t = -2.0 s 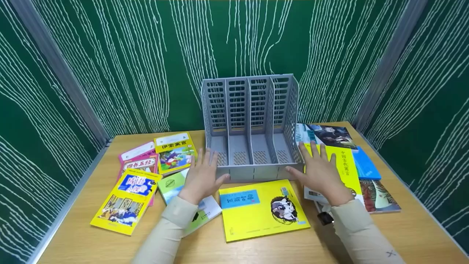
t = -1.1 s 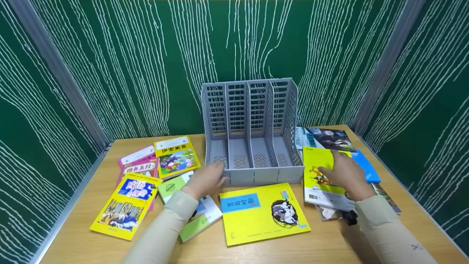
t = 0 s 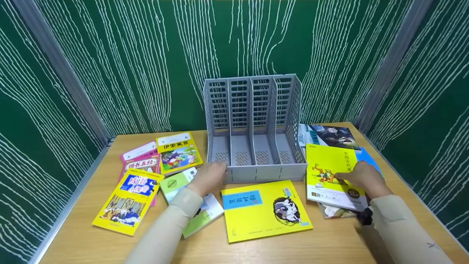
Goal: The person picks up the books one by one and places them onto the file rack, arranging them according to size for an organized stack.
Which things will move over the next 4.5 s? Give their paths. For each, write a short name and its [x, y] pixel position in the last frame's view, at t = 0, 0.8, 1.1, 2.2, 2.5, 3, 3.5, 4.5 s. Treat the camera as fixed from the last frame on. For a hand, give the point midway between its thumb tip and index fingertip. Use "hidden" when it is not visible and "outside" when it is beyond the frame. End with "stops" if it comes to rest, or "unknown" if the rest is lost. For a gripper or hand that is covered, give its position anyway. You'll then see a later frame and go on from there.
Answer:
yellow-green book with tiger illustration: [333, 175] [334, 174] [335, 174] [340, 161] [344, 155] [348, 145] [338, 136] [304, 135]
right hand: [357, 173] [356, 173] [356, 171] [368, 149] [370, 145] [375, 138] [364, 132] [333, 132]

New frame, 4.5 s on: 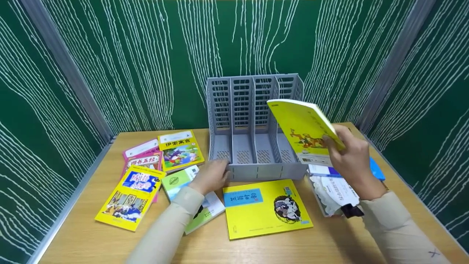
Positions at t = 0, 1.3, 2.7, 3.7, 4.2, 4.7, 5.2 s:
yellow-green book with tiger illustration: [306, 133] [252, 148] [235, 127] [195, 106] [200, 110] [207, 116] [213, 124]
left hand: [240, 167] [242, 128] [226, 125] [188, 112] [196, 110] [205, 112] [212, 115]
right hand: [334, 131] [278, 143] [289, 122] [285, 150] [281, 162] stops

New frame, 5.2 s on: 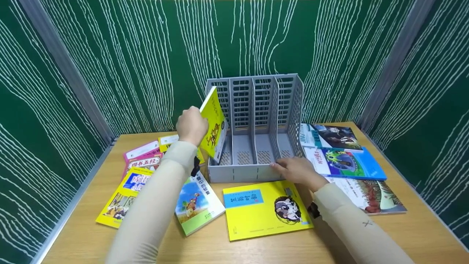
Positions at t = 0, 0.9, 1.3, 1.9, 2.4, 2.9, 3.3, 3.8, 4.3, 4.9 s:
left hand: [212, 116] [213, 116] [215, 120] [212, 127] [213, 123] [214, 121] [210, 110] [226, 128] [243, 158] [244, 164]
right hand: [281, 164] [281, 165] [282, 166] [281, 165] [282, 166] [281, 166] [284, 161] [282, 170] [278, 194] [276, 207]

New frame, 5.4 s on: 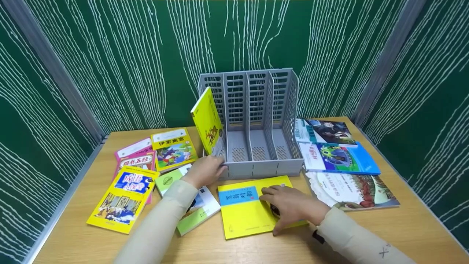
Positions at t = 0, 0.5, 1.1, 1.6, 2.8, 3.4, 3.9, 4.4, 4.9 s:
yellow book with blue title label and oval portrait: [262, 206] [262, 206] [260, 203] [259, 199] [262, 173] [263, 150] [262, 145] [268, 152] [264, 154]
left hand: [236, 166] [237, 166] [236, 165] [237, 166] [226, 148] [214, 139] [227, 137] [241, 135] [243, 143]
right hand: [274, 213] [276, 216] [278, 217] [278, 206] [287, 173] [292, 157] [291, 151] [284, 159] [279, 163]

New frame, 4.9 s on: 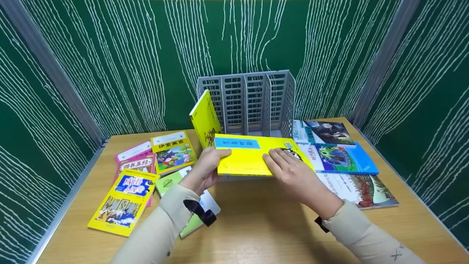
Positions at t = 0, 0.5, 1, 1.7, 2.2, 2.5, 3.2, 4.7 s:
yellow book with blue title label and oval portrait: [262, 155] [258, 151] [243, 141] [213, 121] [193, 115] [192, 117] [206, 128] [211, 129]
left hand: [241, 145] [237, 139] [227, 131] [197, 113] [184, 104] [187, 106] [208, 117] [210, 117]
right hand: [277, 164] [277, 162] [277, 153] [287, 146] [279, 158] [277, 161] stops

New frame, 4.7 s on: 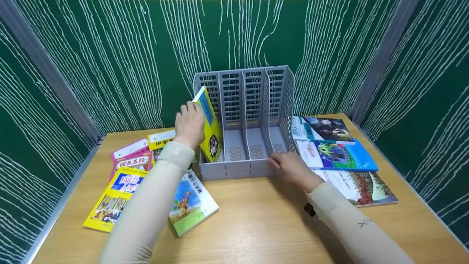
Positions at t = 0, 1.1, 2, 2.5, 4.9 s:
left hand: [207, 114] [209, 117] [195, 124] [182, 137] [135, 169]

